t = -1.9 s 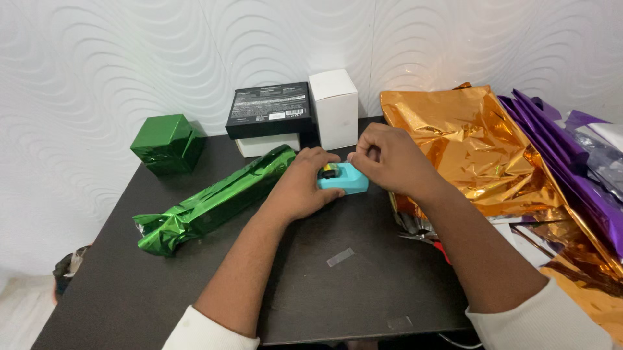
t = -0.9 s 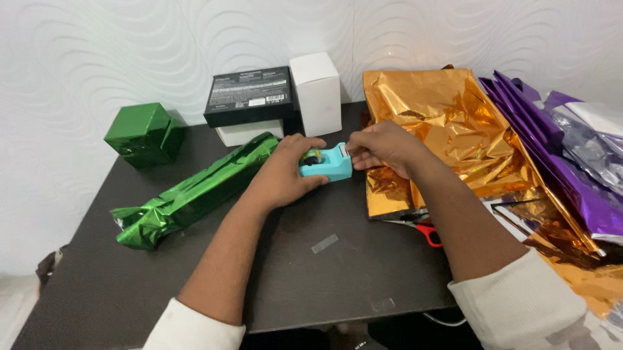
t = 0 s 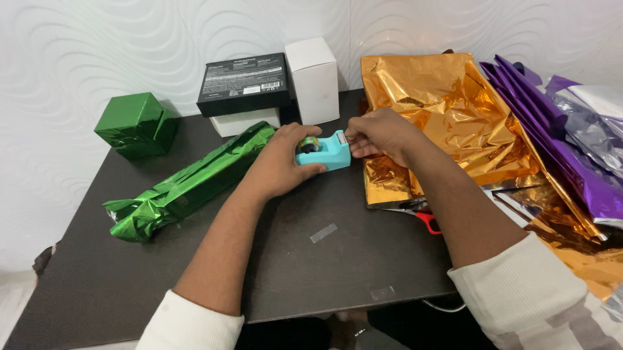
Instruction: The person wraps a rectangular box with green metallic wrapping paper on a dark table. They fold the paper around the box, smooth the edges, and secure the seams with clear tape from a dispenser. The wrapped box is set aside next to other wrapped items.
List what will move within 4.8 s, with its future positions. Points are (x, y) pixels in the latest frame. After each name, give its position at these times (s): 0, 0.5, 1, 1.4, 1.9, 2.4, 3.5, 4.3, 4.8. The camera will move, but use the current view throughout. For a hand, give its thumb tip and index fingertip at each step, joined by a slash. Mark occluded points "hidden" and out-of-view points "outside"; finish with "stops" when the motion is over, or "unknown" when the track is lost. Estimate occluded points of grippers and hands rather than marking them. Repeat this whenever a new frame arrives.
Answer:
strip of clear tape: hidden hidden (352, 139) (329, 127) (311, 132) (274, 129) (187, 143) (196, 148) (209, 149)
left hand: (321, 174)/(317, 134) (321, 173)/(317, 133) (323, 172)/(316, 134) (316, 135)/(305, 115) (307, 132)/(303, 109) (268, 127)/(270, 100) (175, 138)/(186, 120) (186, 144)/(193, 130) (197, 148)/(205, 138)
right hand: (349, 130)/(350, 137) (347, 133)/(347, 142) (351, 132)/(355, 142) (344, 110)/(338, 119) (313, 131)/(314, 130) (275, 136)/(284, 118) (208, 171)/(200, 133) (215, 168)/(209, 157) (214, 167)/(211, 148)

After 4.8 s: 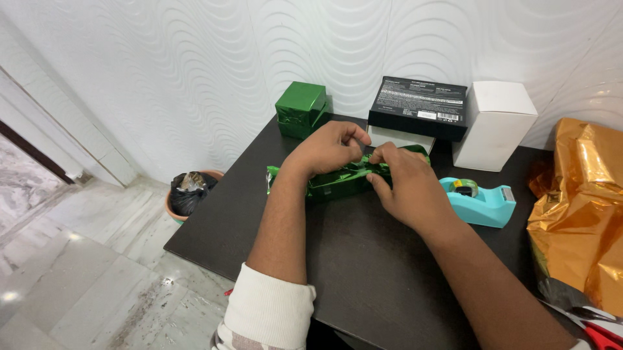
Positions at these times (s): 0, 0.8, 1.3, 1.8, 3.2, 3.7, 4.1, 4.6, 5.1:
left hand: (357, 154)/(365, 147) (355, 158)/(361, 148) (353, 162)/(357, 144) (363, 163)/(351, 150) (348, 114)/(338, 126) (444, 153)/(433, 154) (502, 217)/(487, 169) (501, 223)/(484, 170) (498, 224)/(479, 172)
right hand: (369, 179)/(376, 161) (372, 178)/(363, 172) (374, 183)/(365, 175) (370, 190)/(362, 168) (544, 123)/(554, 103) (519, 175)/(514, 170) (509, 180)/(502, 188) (500, 190)/(497, 188) (499, 194)/(498, 193)

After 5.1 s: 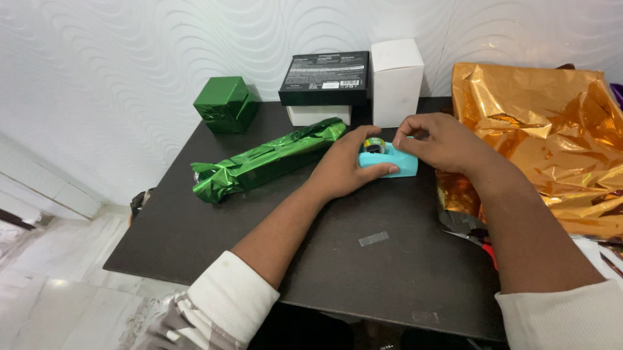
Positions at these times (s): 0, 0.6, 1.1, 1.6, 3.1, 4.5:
left hand: (395, 172)/(378, 130) (395, 174)/(382, 134) (392, 171)/(380, 135) (392, 169)/(379, 136) (394, 170)/(381, 135) (367, 130)/(362, 113)
right hand: (396, 145)/(399, 145) (400, 144)/(409, 137) (403, 131)/(416, 135) (411, 135)/(412, 146) (422, 135)/(421, 141) (414, 106)/(400, 123)

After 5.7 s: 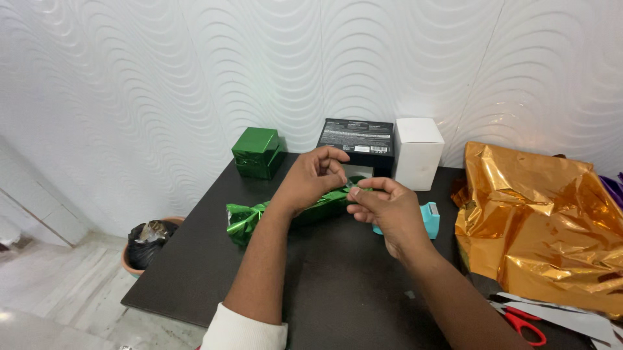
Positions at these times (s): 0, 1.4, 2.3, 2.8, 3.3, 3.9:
strip of clear tape: (349, 185) (329, 185) (328, 187) (329, 191) (327, 190) (331, 186)
left hand: (343, 180)/(346, 162) (320, 168)/(327, 159) stops
right hand: (357, 189)/(358, 186) (337, 200)/(336, 179) (333, 207)/(333, 189) (339, 202)/(334, 197) (335, 207)/(329, 193) (344, 204)/(339, 192)

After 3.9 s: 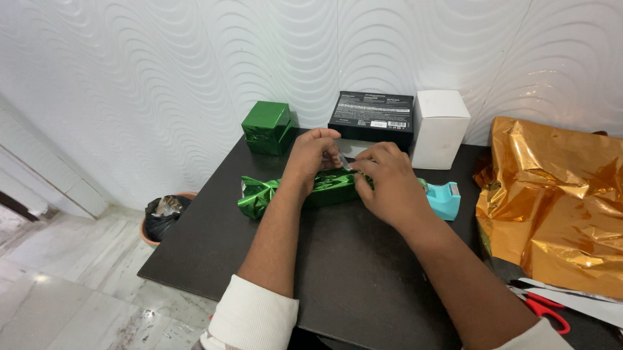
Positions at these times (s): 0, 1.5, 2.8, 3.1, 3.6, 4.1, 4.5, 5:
left hand: (332, 146)/(338, 135) (343, 152)/(349, 136) (350, 160)/(353, 147) (349, 161)/(351, 150) (344, 162)/(348, 152) (345, 164)/(347, 154) stops
right hand: (357, 181)/(352, 169) (358, 168)/(356, 163) (352, 172)/(351, 178) (351, 176)/(350, 186) (344, 183)/(342, 192) (353, 176)/(353, 168) (354, 184)/(353, 172) (352, 185)/(352, 172)

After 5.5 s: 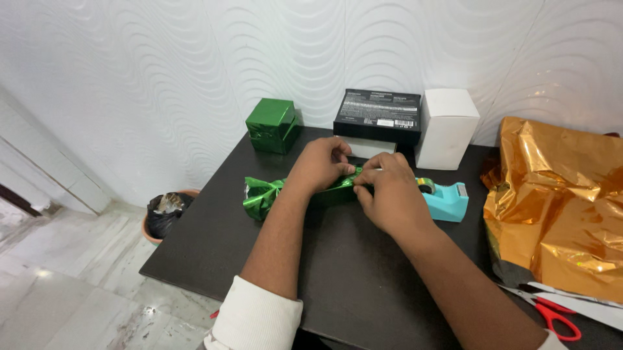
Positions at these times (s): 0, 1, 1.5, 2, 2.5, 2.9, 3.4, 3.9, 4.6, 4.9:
long box wrapped in green foil: (331, 193) (321, 191) (337, 117) (370, 151) (370, 183) (376, 187) (378, 183) (349, 142) (371, 173) (366, 177)
left hand: (350, 168)/(347, 151) (247, 118)/(249, 120) (221, 109)/(236, 109) (366, 141)/(363, 128) (372, 161)/(365, 130) (359, 137)/(369, 142) (356, 139)/(364, 146) (347, 136)/(340, 111) (354, 135)/(362, 118) (347, 126)/(366, 122)
right hand: (358, 191)/(357, 182) (338, 203)/(320, 168) (335, 167)/(366, 122) (341, 176)/(387, 127) (382, 142)/(378, 142) (388, 139)/(382, 136) (394, 135)/(378, 130) (350, 170)/(371, 132) (387, 137)/(398, 126) (375, 143)/(399, 124)

